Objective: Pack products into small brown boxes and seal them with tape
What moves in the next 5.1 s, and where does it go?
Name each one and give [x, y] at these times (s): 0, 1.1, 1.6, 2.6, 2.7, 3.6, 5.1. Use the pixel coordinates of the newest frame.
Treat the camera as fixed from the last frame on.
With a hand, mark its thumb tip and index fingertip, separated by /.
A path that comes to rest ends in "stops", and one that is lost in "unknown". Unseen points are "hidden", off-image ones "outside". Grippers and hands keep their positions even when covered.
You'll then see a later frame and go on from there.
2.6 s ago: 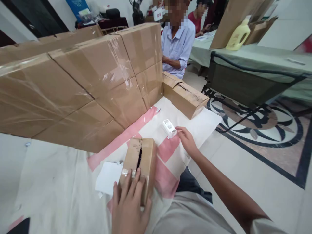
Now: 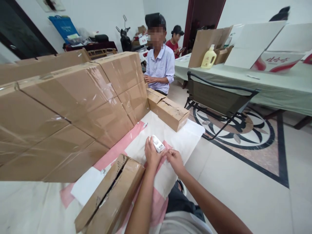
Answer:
small brown cardboard box: [111, 196] [111, 196] [111, 196] [111, 196] [114, 190] [114, 201] [111, 202]
strip of clear tape: [164, 153] [167, 155] [160, 167] hidden hidden [122, 163] [119, 164]
left hand: [163, 148]/[152, 136] [166, 163]/[168, 158] [158, 169]/[160, 166] [135, 207]/[140, 202] [117, 226]/[122, 224] [125, 168]/[117, 171] [118, 164]/[120, 161]
right hand: [166, 153]/[170, 159] [168, 156]/[171, 162] [164, 172]/[167, 179] [155, 165]/[154, 160] [135, 176]/[131, 163] [129, 166]/[121, 157] [133, 175]/[130, 167]

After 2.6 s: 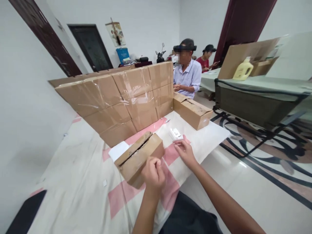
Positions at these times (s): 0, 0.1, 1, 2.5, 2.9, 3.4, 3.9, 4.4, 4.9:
small brown cardboard box: [139, 158] [138, 153] [137, 162] [134, 163] [128, 169] [102, 205] [97, 202] [111, 176] [111, 176]
strip of clear tape: hidden hidden [147, 136] [144, 138] [141, 149] [118, 182] [120, 181] [114, 161] [114, 161]
white label sheet: [118, 150] [118, 150] [118, 150] [118, 150] [118, 150] [118, 150] [125, 146] [155, 128] [143, 131]
left hand: [155, 159]/[158, 160] [143, 160]/[146, 163] [150, 138]/[143, 139] [145, 134]/[145, 136] [145, 159]/[141, 140] [119, 196]/[114, 166] [116, 194]/[115, 164] [163, 148]/[152, 143] [146, 136]/[138, 134]
right hand: [173, 143]/[172, 142] [157, 143]/[155, 135] [154, 135]/[149, 129] [155, 144]/[154, 137] [157, 141]/[154, 142] [141, 150]/[139, 151] [133, 139]/[133, 141] [167, 127]/[168, 129] [156, 129]/[159, 129]

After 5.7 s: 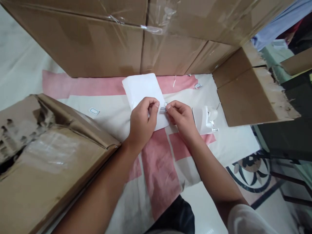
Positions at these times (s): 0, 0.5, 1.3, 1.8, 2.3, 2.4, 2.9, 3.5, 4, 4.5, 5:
white label sheet: [144, 96] [148, 97] [143, 91] [137, 89] [130, 88] [132, 90] [135, 92] [132, 90] [133, 95] [142, 100] [143, 99]
small blue-edged sticker: [163, 108] [165, 107] [167, 106] [169, 109] [166, 111] [167, 110] [166, 112] [167, 113] [171, 111] [162, 114] [163, 115]
left hand: [159, 104]/[160, 106] [161, 108]/[163, 114] [164, 109]/[163, 104] [168, 112]/[169, 108] [163, 109]/[167, 109] [164, 110]/[166, 110] [165, 113]/[165, 117] [165, 114]/[165, 118] [151, 107]/[155, 99] [152, 108]/[157, 100] [154, 111]/[158, 102]
right hand: [166, 105]/[168, 112] [168, 106]/[168, 109] [171, 103]/[171, 111] [171, 106]/[170, 113] [171, 109]/[169, 114] [171, 109]/[170, 115] [169, 111]/[168, 117] [170, 111]/[170, 117] [171, 108]/[173, 116] [162, 115]/[164, 119] [166, 113]/[163, 109]

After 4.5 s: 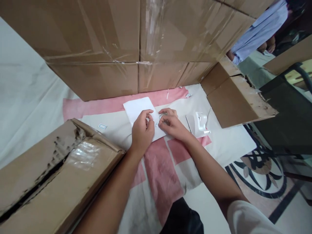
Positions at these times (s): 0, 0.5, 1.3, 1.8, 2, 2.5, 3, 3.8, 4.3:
small brown cardboard box: [58, 179] [58, 179] [58, 179] [58, 179] [58, 179] [58, 179] [22, 220] outside outside
strip of clear tape: [85, 155] [85, 155] [85, 155] [85, 155] [85, 155] [83, 181] [82, 210] outside outside
white label sheet: [141, 114] [142, 113] [147, 115] [137, 111] [137, 110] [125, 133] [112, 184] stops
small blue-edged sticker: [159, 124] [160, 124] [164, 119] [167, 115] [167, 111] [167, 118] [141, 163] [125, 184] [126, 187]
left hand: [150, 119]/[153, 112] [152, 121]/[155, 114] [161, 121]/[161, 119] [157, 122]/[154, 117] [158, 123]/[156, 124] [157, 147]/[145, 125] [89, 233]/[59, 187] outside/[37, 218] outside/[40, 215]
right hand: [159, 125]/[161, 128] [163, 122]/[160, 119] [165, 116]/[165, 117] [165, 115]/[166, 116] [165, 115]/[168, 115] [166, 121]/[171, 114] [143, 165]/[144, 160] [150, 174]/[141, 180] [127, 179]/[116, 181]

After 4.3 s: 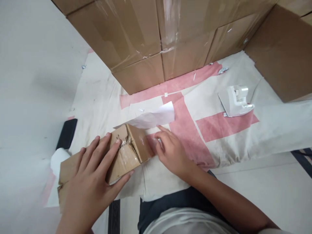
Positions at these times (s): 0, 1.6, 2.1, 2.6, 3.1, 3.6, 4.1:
small brown cardboard box: [105, 162] [186, 50] outside outside outside outside outside
white label sheet: [151, 117] [151, 117] [178, 109] [172, 108] [172, 109] [173, 110] [172, 108]
left hand: [129, 166]/[121, 138] [183, 117]/[182, 106] [186, 127]/[187, 122] [177, 119]/[178, 115] stops
right hand: [160, 139]/[153, 138] [227, 92]/[247, 65] outside outside outside outside outside

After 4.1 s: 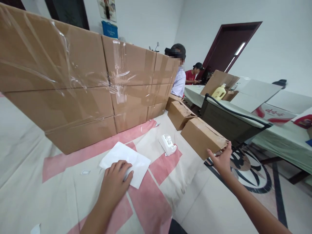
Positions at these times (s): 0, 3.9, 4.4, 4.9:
small brown cardboard box: [204, 138] [198, 133] stops
white label sheet: [126, 162] hidden [135, 162] [135, 162]
green canister: hidden [11, 144] outside [57, 182]
left hand: [131, 172]/[132, 168] [36, 153]/outside [21, 156]/outside unknown
right hand: [208, 151]/[232, 143] outside outside outside

